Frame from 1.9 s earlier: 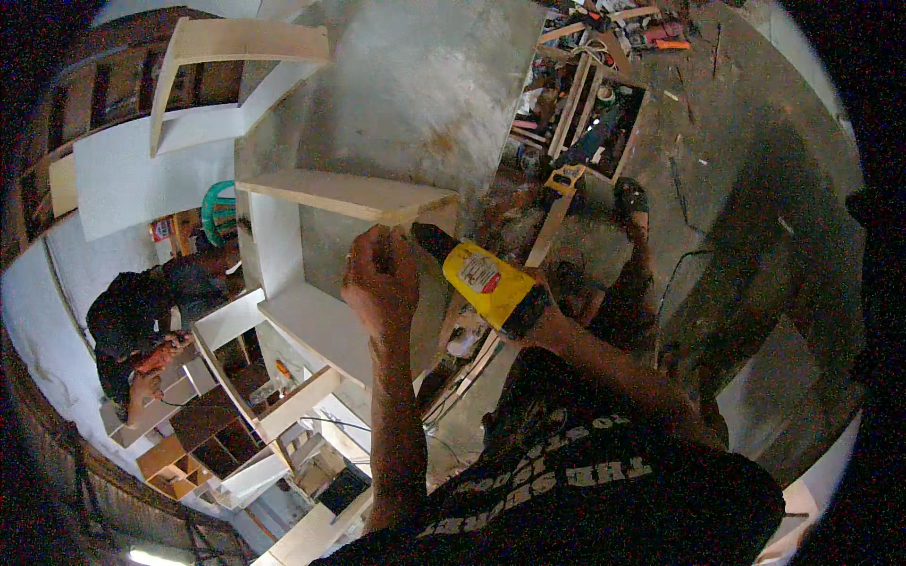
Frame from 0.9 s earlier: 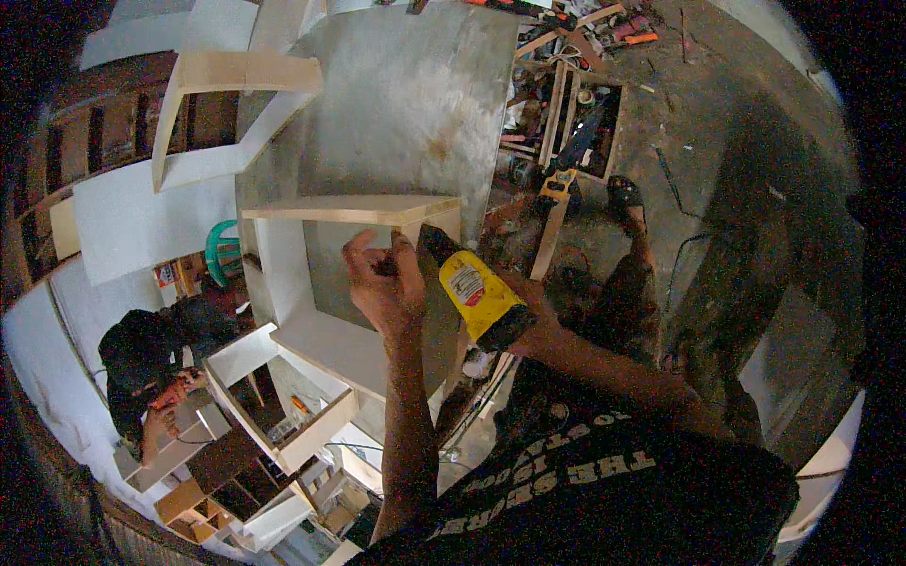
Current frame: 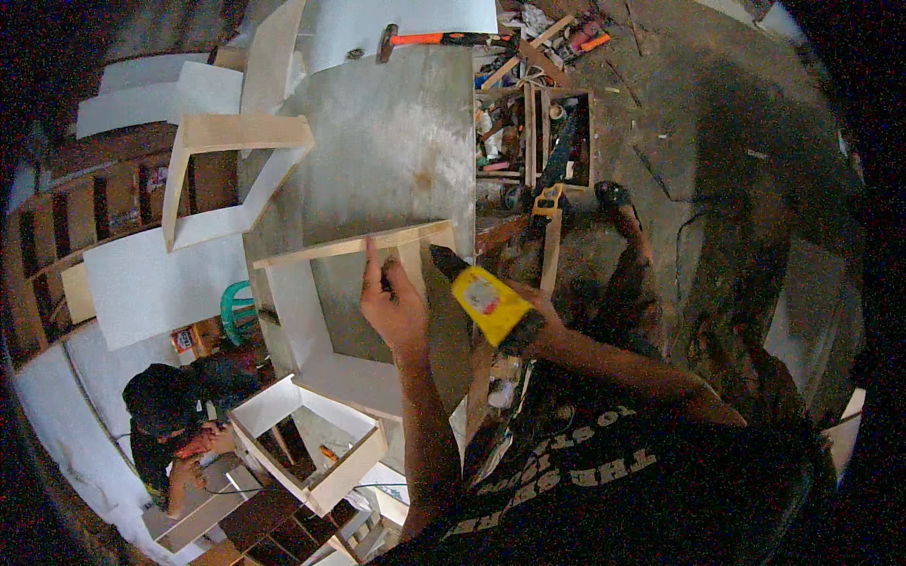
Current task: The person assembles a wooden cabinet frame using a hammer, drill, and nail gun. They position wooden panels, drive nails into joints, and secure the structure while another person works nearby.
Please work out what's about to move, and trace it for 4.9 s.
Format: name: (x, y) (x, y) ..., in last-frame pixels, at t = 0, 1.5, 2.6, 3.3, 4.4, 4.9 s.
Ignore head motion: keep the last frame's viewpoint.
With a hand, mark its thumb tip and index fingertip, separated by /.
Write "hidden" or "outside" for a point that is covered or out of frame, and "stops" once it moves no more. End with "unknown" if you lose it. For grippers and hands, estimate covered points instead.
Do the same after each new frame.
yellow cordless nail gun: (488, 301) (504, 261) (505, 259) (500, 254) (515, 305) (504, 306)
wooden cabinet frame with white interior: (365, 314) (353, 330) (358, 324) (359, 322) (382, 300) (383, 301)
left hand: (391, 263)/(374, 241) (415, 256)/(405, 248) (419, 238)/(398, 241) (416, 246)/(399, 239) (435, 296)/(413, 289) (430, 287)/(386, 282)
right hand: (490, 326)/(482, 297) (503, 299)/(492, 267) (502, 297)/(495, 263) (491, 292)/(487, 260) (536, 310)/(508, 297) (521, 292)/(497, 289)

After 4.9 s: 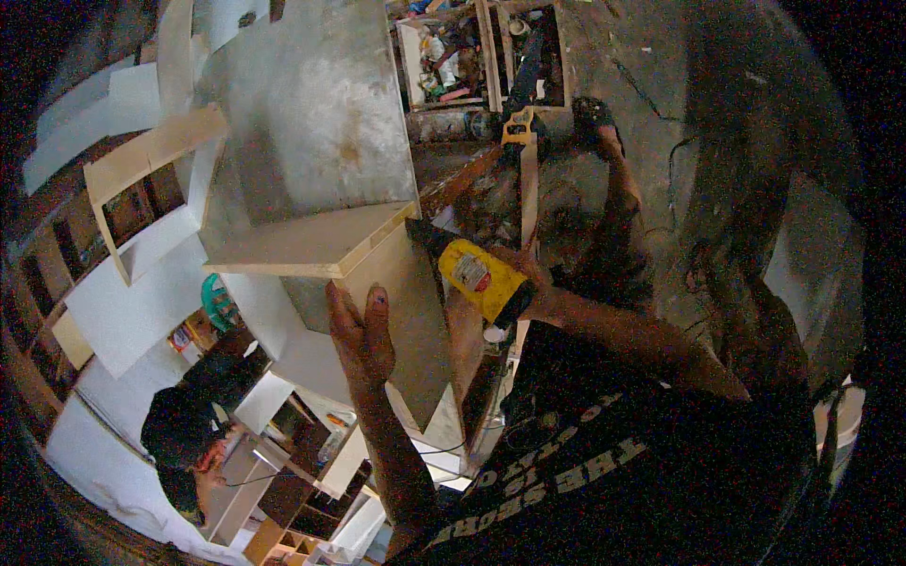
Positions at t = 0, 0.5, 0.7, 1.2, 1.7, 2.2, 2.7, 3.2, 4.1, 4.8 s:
yellow cordless nail gun: (476, 276) (480, 274) (479, 274) (476, 279) (476, 281) (474, 286) (589, 228) (581, 221) (605, 176) (615, 164)
left hand: (377, 287)/(332, 281) (376, 287)/(333, 280) (375, 286)/(330, 283) (372, 286)/(330, 281) (375, 287)/(328, 278) (371, 291)/(346, 279) (337, 265)/(377, 240) (420, 340)/(412, 317) (435, 192)/(436, 183) (438, 166)/(446, 163)
right hand: (493, 261)/(466, 255) (505, 250)/(460, 250) (502, 252)/(464, 257) (498, 257)/(466, 260) (488, 278)/(458, 257) (473, 296)/(455, 259) (568, 245)/(570, 221) (563, 234)/(566, 198) (611, 192)/(591, 170) (608, 169)/(600, 161)

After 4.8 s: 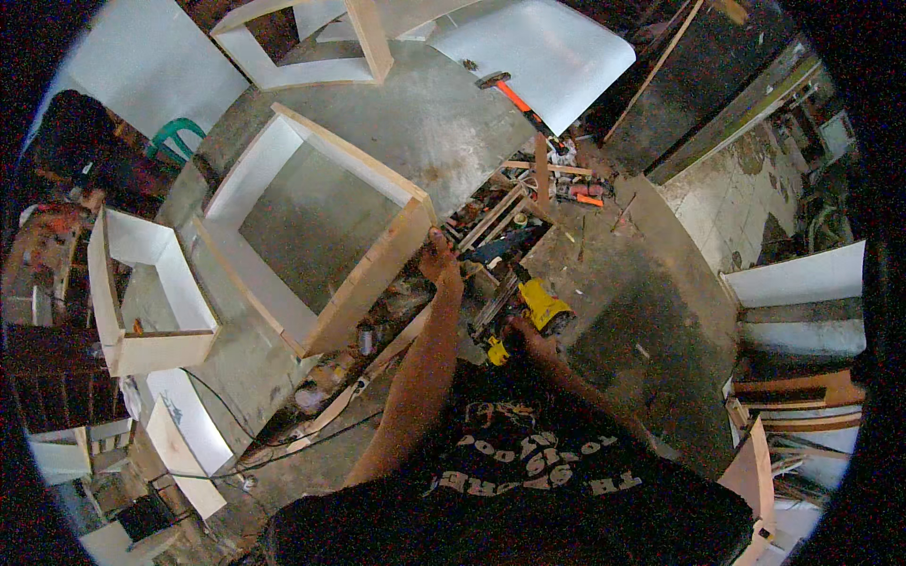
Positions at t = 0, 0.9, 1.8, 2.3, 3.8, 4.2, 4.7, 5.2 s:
yellow cordless nail gun: (535, 307) (537, 285) (461, 340) (249, 384) (261, 364) stops
wooden cabinet frame with white interior: (311, 229) (311, 229) (311, 229) (311, 229) (330, 175) (344, 175) (353, 173) (357, 176)
orange-handled hammer: (520, 103) (520, 103) (520, 103) (520, 103) (508, 200) (483, 182) (486, 189) (458, 186)
left hand: (442, 232)/(442, 236) (430, 239)/(414, 238) (475, 409)/(432, 402) (281, 419)/(263, 427) (406, 178)/(401, 162) (428, 132)/(409, 133) (436, 131)/(421, 134) (431, 131)/(416, 133)
right hand: (515, 321)/(511, 315) (521, 302)/(517, 297) (462, 369)/(441, 354) (238, 393)/(236, 389) (496, 230)/(499, 214) (469, 218)/(464, 208) (471, 217)/(464, 223) (441, 212)/(433, 215)

